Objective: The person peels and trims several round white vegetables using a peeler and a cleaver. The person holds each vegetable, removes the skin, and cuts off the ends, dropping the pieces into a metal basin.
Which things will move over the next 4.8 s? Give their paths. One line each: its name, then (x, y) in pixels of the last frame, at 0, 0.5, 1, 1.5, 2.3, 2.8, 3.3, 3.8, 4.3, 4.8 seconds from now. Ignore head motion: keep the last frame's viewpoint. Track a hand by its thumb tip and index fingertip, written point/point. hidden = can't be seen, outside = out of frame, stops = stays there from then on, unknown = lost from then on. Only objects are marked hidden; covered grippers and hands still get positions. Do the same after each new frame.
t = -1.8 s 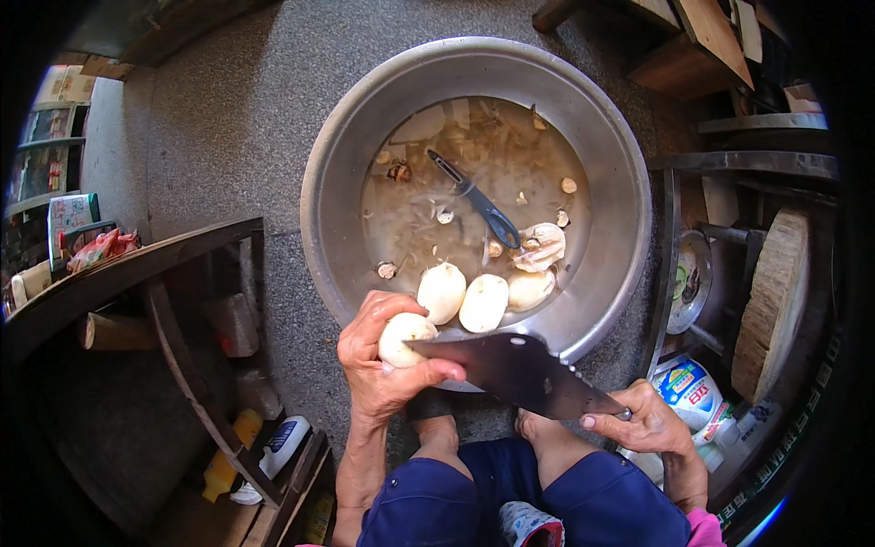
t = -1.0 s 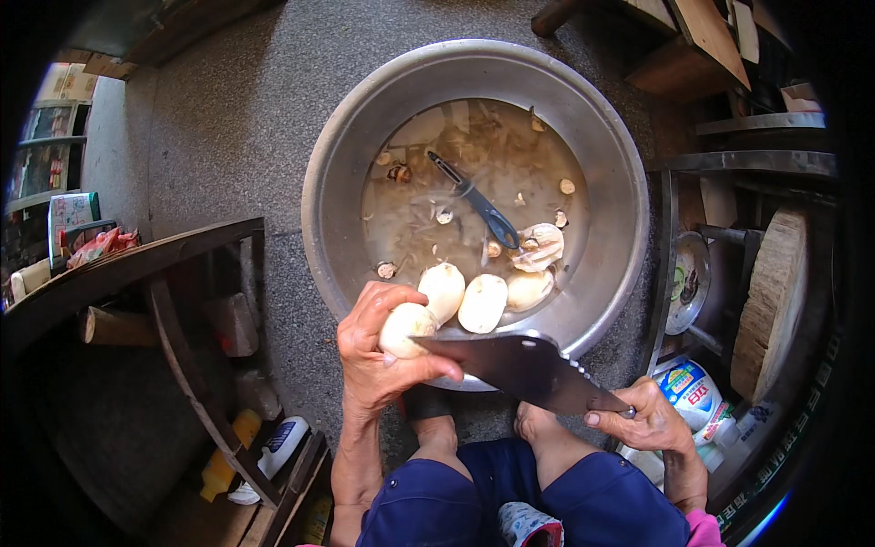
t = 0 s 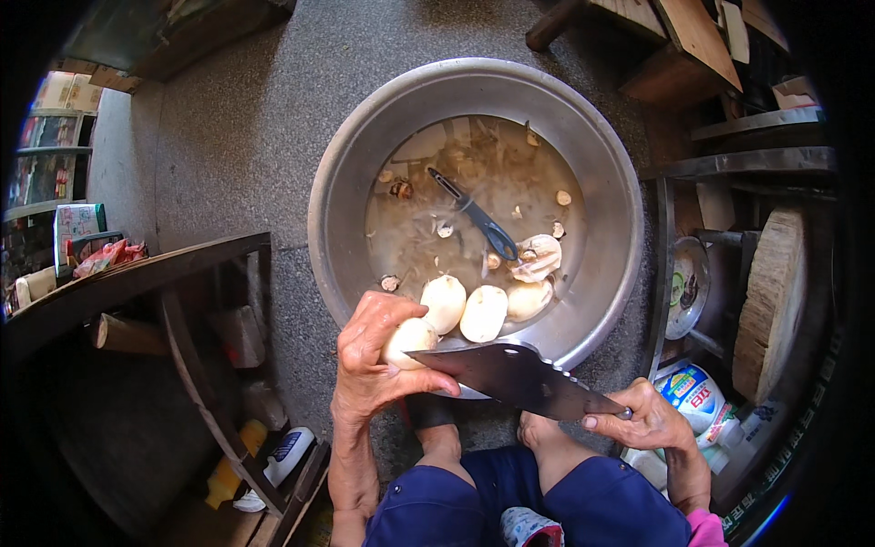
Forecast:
round white peeled vegetable: (410, 342) (390, 346) (391, 339) (387, 336) (394, 341) (397, 335) (406, 334) (409, 336) (398, 250) (431, 244)
dark metal cleaver: (524, 382) (547, 331) (519, 375) (520, 360) (509, 389) (535, 348) (523, 352) (520, 352) (573, 288) (566, 286)
left hand: (460, 393)/(424, 315) (428, 397)/(394, 307) (439, 378)/(394, 301) (440, 364)/(384, 294) (431, 387)/(409, 305) (387, 360)/(399, 290) (456, 365)/(416, 304) (468, 361)/(415, 304) (409, 252)/(388, 225) (443, 252)/(425, 221)
right hand: (586, 423)/(579, 416) (586, 404)/(589, 412) (579, 431)/(577, 425) (576, 423)/(570, 412) (571, 439)/(567, 432) (583, 419)/(578, 413) (579, 418)/(576, 416) (574, 421)/(571, 417) (594, 367)/(597, 395) (583, 365)/(581, 388)

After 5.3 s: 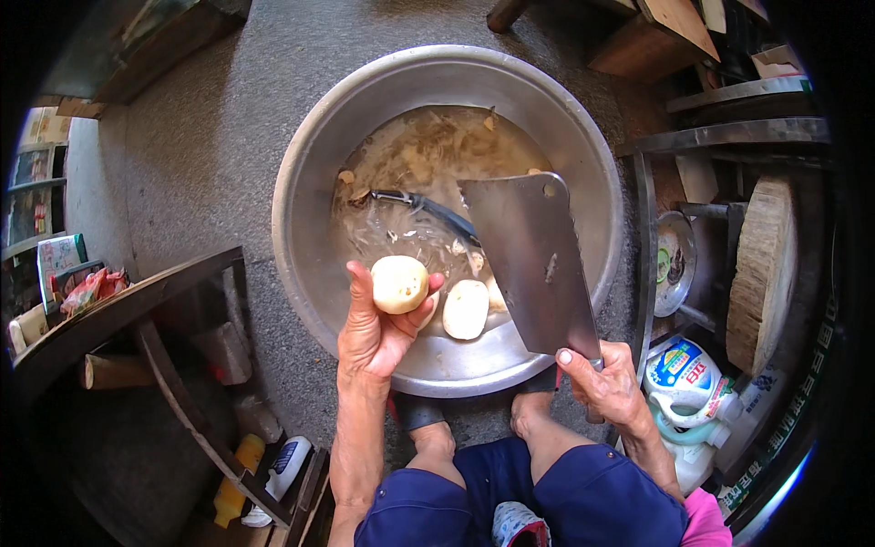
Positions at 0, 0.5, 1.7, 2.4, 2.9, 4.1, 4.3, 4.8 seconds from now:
round white peeled vegetable: (399, 284) (399, 298) (377, 347) (380, 342) (373, 345) (374, 338) (374, 349) (371, 347)
dark metal cleaver: (536, 268) (527, 285) (491, 359) (493, 370) (485, 416) (497, 362) (483, 378) (504, 369)
left hand: (341, 263)/(399, 263) (335, 277)/(417, 278) (431, 382)/(398, 313) (435, 382)/(393, 305) (415, 370)/(376, 304) (382, 374)/(374, 296) (409, 374)/(381, 310) (426, 394)/(371, 302)
right hand: (562, 354)/(563, 375) (559, 378)/(569, 404) (561, 421)/(556, 417) (561, 427)/(547, 402) (592, 425)/(573, 374) (566, 424)/(555, 398) (562, 428)/(547, 405) (566, 430)/(558, 421)

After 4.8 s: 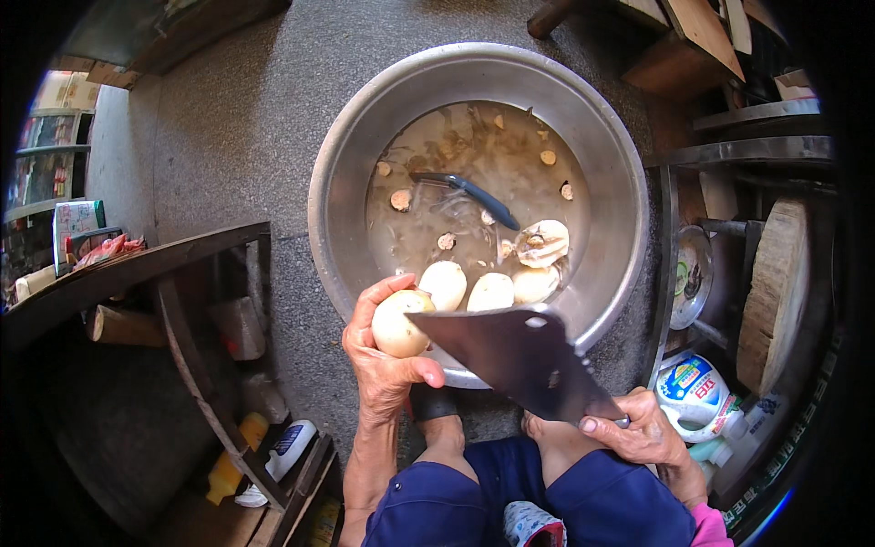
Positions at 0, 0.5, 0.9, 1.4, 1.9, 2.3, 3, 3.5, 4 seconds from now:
dark metal cleaver: (526, 361) (527, 358) (521, 346) (523, 350) (528, 357) (524, 358) (519, 358) (517, 362) (509, 349)
left hand: (455, 374)/(404, 281) (460, 364)/(394, 286) (439, 338)/(393, 285) (389, 357)/(395, 274) (454, 364)/(393, 288) (462, 347)/(392, 295) (459, 349)/(404, 294) (456, 351)/(404, 297) (446, 337)/(410, 307)
right hand: (583, 426)/(575, 417) (582, 427)/(573, 416) (576, 417)/(574, 419) (579, 419)/(572, 414) (580, 426)/(575, 417) (570, 422)/(574, 424) (571, 422)/(572, 421) (571, 420)/(570, 419) (563, 412)/(566, 421)

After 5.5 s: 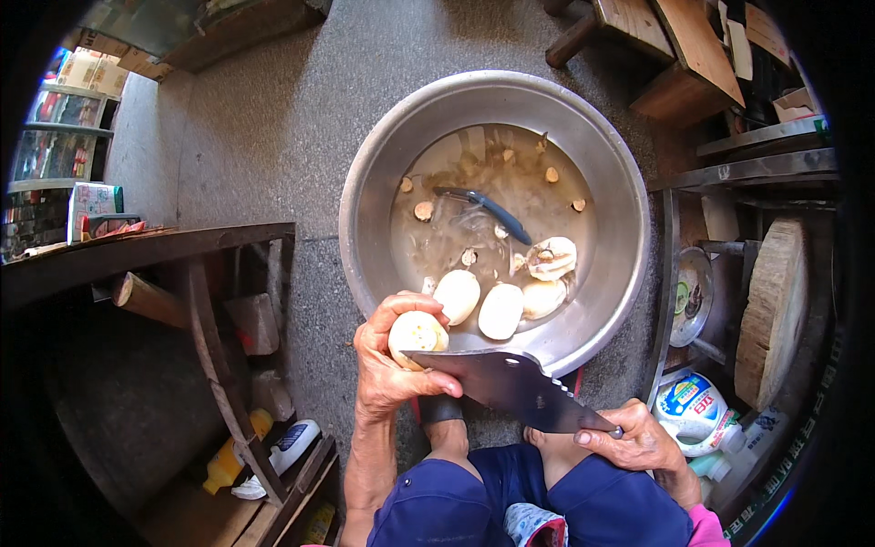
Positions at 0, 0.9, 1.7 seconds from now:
dark metal cleaver: (517, 387) (541, 353) (526, 369)
left hand: (460, 397)/(429, 302) (455, 355)/(409, 287) (467, 365)/(432, 296)
right hand: (578, 440)/(580, 438) (589, 421)/(587, 419) (581, 430)/(574, 423)

